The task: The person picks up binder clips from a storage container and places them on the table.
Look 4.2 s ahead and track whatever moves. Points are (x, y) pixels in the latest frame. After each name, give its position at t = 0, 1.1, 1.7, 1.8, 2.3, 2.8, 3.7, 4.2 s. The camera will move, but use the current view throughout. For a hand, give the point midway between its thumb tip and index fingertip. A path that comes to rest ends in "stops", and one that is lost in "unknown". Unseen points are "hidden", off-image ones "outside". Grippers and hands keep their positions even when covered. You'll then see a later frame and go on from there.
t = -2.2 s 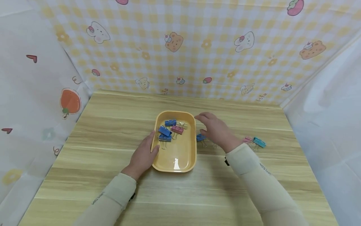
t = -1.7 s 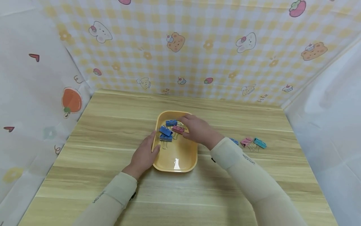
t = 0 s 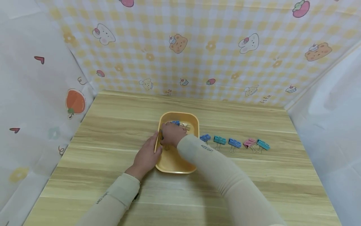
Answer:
blue binder clip: hidden hidden (163, 133) (164, 132) (165, 130) (173, 125) (195, 128) (207, 136)
right hand: (159, 137) (159, 137) (160, 136) (160, 135) (162, 134) (169, 127) (191, 131) (202, 139)

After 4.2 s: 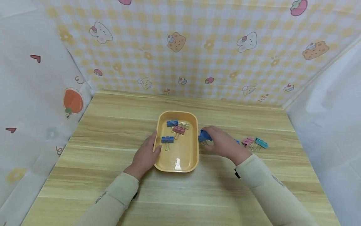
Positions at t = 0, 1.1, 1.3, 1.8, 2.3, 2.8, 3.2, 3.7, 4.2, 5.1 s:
blue binder clip: (206, 135) (205, 149) (204, 150) (203, 151) (201, 152) (201, 152) (201, 153) (203, 153) (204, 152) hidden
right hand: (201, 138) (202, 153) (201, 154) (200, 156) (199, 156) (198, 157) (199, 156) (199, 155) (199, 149) (186, 141)

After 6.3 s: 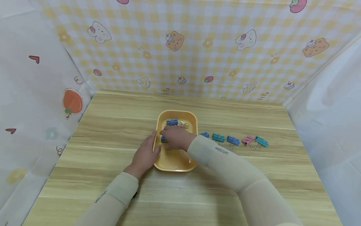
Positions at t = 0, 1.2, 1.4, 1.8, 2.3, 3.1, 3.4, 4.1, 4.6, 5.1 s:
blue binder clip: (164, 139) hidden hidden hidden hidden hidden (163, 140) (165, 136) (169, 133) (176, 130)
right hand: (161, 141) (161, 142) (161, 141) (161, 141) (163, 142) (161, 138) (163, 138) (164, 139) (167, 135) (173, 132)

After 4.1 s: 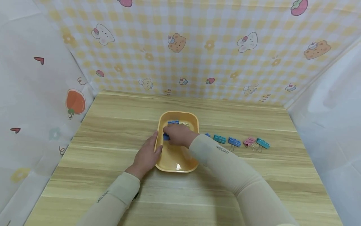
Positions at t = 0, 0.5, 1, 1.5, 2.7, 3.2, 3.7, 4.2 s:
blue binder clip: (166, 137) (170, 133) (177, 131) (187, 131) (210, 135) (215, 140) (219, 146) (220, 151)
right hand: (165, 140) (169, 136) (174, 132) (184, 132) (206, 137) (212, 141) (217, 149) (219, 153)

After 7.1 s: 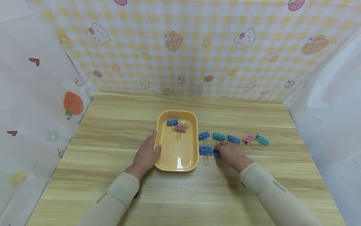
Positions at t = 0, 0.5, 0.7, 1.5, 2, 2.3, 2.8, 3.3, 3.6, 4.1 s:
right hand: (216, 157) (217, 154) (218, 150) (205, 140) (195, 137) (192, 135) (185, 134) (178, 135) (176, 135) (175, 136)

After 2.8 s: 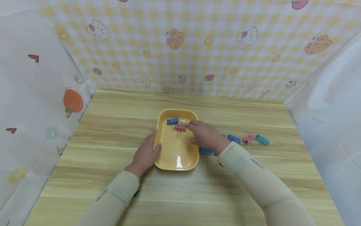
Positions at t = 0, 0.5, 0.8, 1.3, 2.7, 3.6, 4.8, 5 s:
right hand: (185, 134) (179, 134) (177, 134) (176, 135) (174, 133) (171, 132) (174, 131) (174, 132)

